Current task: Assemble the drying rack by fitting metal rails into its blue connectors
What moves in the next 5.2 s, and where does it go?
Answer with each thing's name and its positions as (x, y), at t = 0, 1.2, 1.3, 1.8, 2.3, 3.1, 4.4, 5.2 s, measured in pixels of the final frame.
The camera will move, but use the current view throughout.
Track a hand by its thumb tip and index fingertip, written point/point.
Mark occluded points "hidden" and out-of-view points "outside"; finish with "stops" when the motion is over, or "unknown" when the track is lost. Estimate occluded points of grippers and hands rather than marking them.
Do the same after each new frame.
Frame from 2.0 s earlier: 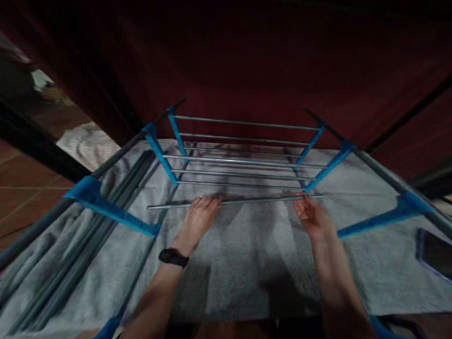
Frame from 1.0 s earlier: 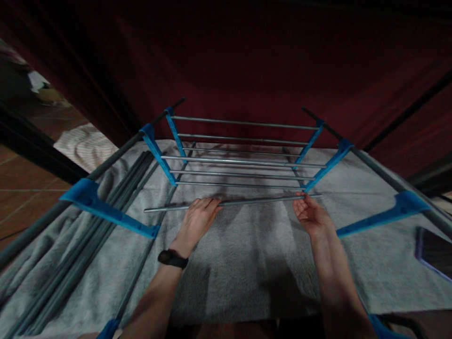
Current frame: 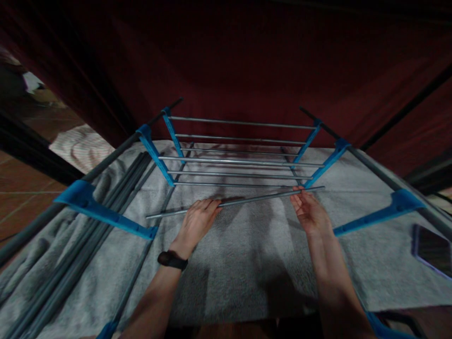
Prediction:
grey metal rail: (237, 202) (246, 201) (247, 201) (249, 199) (248, 199) (245, 196) (248, 193) (248, 193)
left hand: (219, 209)/(221, 205) (233, 213)/(235, 205) (233, 213)/(235, 206) (231, 213)/(232, 207) (233, 214)/(233, 206) (229, 210)/(231, 201) (224, 210)/(230, 199) (225, 209)/(229, 200)
right hand: (300, 191)/(305, 192) (277, 186)/(275, 185) (276, 186)/(274, 185) (280, 182)/(278, 181) (282, 181)/(280, 181) (267, 188)/(262, 187) stops

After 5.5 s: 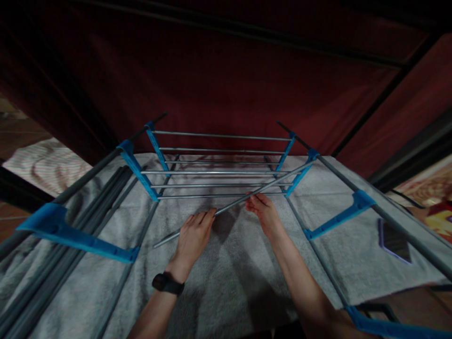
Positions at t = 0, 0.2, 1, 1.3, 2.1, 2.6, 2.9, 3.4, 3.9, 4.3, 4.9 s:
grey metal rail: (235, 203) (235, 202) (236, 203) (233, 201) (219, 197) (205, 175) (192, 178) (206, 179) (209, 183) (210, 183) (198, 176)
left hand: (212, 220)/(216, 211) (212, 220)/(216, 211) (213, 221)/(216, 212) (211, 218)/(214, 209) (199, 213)/(208, 200) (164, 207)/(169, 186) (140, 205)/(139, 181) (141, 202)/(147, 185) (146, 203)/(153, 192) (144, 203)/(152, 192) (139, 203)/(136, 182)
right hand: (250, 196)/(248, 195) (250, 195)/(248, 194) (250, 196)/(247, 195) (246, 197)/(243, 200) (226, 203)/(213, 193) (224, 177)/(213, 170) (214, 179)/(199, 172) (221, 182)/(208, 175) (223, 187)/(210, 181) (221, 187)/(211, 180) (208, 183)/(196, 175)

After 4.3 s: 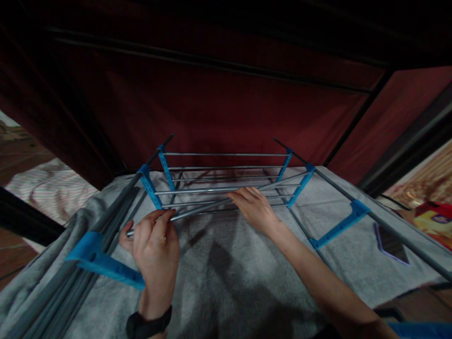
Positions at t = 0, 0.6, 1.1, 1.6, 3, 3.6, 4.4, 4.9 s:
grey metal rail: (226, 200) (217, 194) (228, 176) (230, 174) (234, 175) stops
left hand: (170, 223)/(176, 212) (166, 224)/(165, 205) (140, 228)/(146, 211) (159, 222)/(159, 215) (155, 222)/(135, 218) (155, 223)/(142, 218) (157, 225)/(150, 219) (158, 224)/(154, 220)
right hand: (235, 203)/(225, 197) (223, 200)/(212, 193) (221, 181)/(211, 175) (221, 180)/(211, 174) (219, 180)/(211, 174) (215, 181)/(212, 177) stops

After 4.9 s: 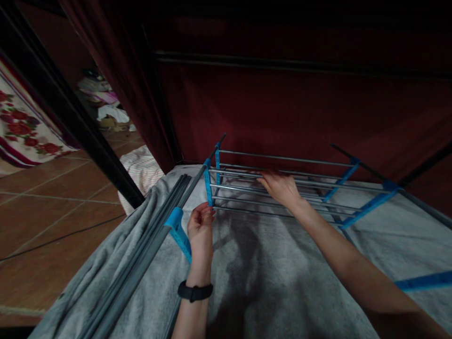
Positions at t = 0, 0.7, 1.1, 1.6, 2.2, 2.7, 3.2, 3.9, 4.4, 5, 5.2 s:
left hand: (212, 211)/(207, 206) (212, 210)/(209, 207) (214, 212)/(211, 208) (217, 211)/(214, 209) (264, 239)/(268, 234) (347, 214)/(357, 206) (359, 207)/(364, 206) (362, 204)/(363, 202) stops
right hand: (261, 180)/(261, 176) (260, 179)/(261, 179) (259, 178)/(259, 180) (293, 209)/(286, 200) (359, 233)/(360, 223) (356, 231)/(356, 218) unknown

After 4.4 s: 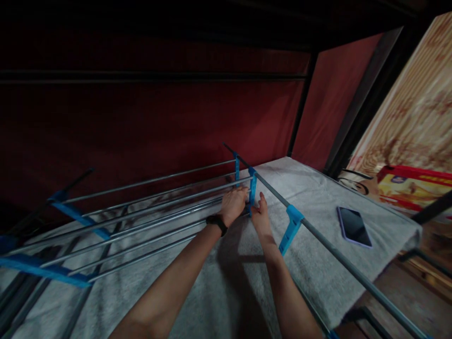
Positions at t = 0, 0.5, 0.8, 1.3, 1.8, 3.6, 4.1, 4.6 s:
left hand: (245, 195)/(249, 192) (245, 196)/(249, 194) (246, 196)/(249, 194) (245, 198)/(248, 194) (205, 216)/(211, 204) unknown
right hand: (251, 208)/(258, 194) (249, 201)/(249, 187) (249, 201)/(249, 187) unknown

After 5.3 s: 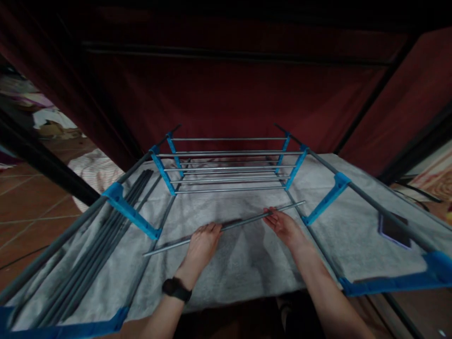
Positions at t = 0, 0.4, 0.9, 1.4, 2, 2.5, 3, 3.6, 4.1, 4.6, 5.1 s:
grey metal rail: (230, 226) (226, 225) (230, 221) (235, 217) (237, 219) (233, 220) (228, 221) (239, 213) (248, 207) stops
left hand: (220, 231)/(221, 229) (216, 230)/(222, 227) (216, 228)/(221, 226) (216, 223)/(218, 221) (217, 226)/(220, 224) (217, 228)/(219, 225) (220, 227)/(221, 224) (213, 223)/(217, 220) (195, 218)/(198, 214) (190, 210)/(187, 207) (182, 213)/(186, 210)
right hand: (272, 211)/(273, 209) (273, 208)/(273, 205) (281, 207)/(281, 204) (290, 204)/(290, 201) (305, 205)/(304, 201) (300, 204)/(298, 200) (270, 207)/(269, 204) (276, 203)/(277, 201) (286, 202)/(287, 200) (284, 203)/(286, 201) (280, 204)/(282, 202)

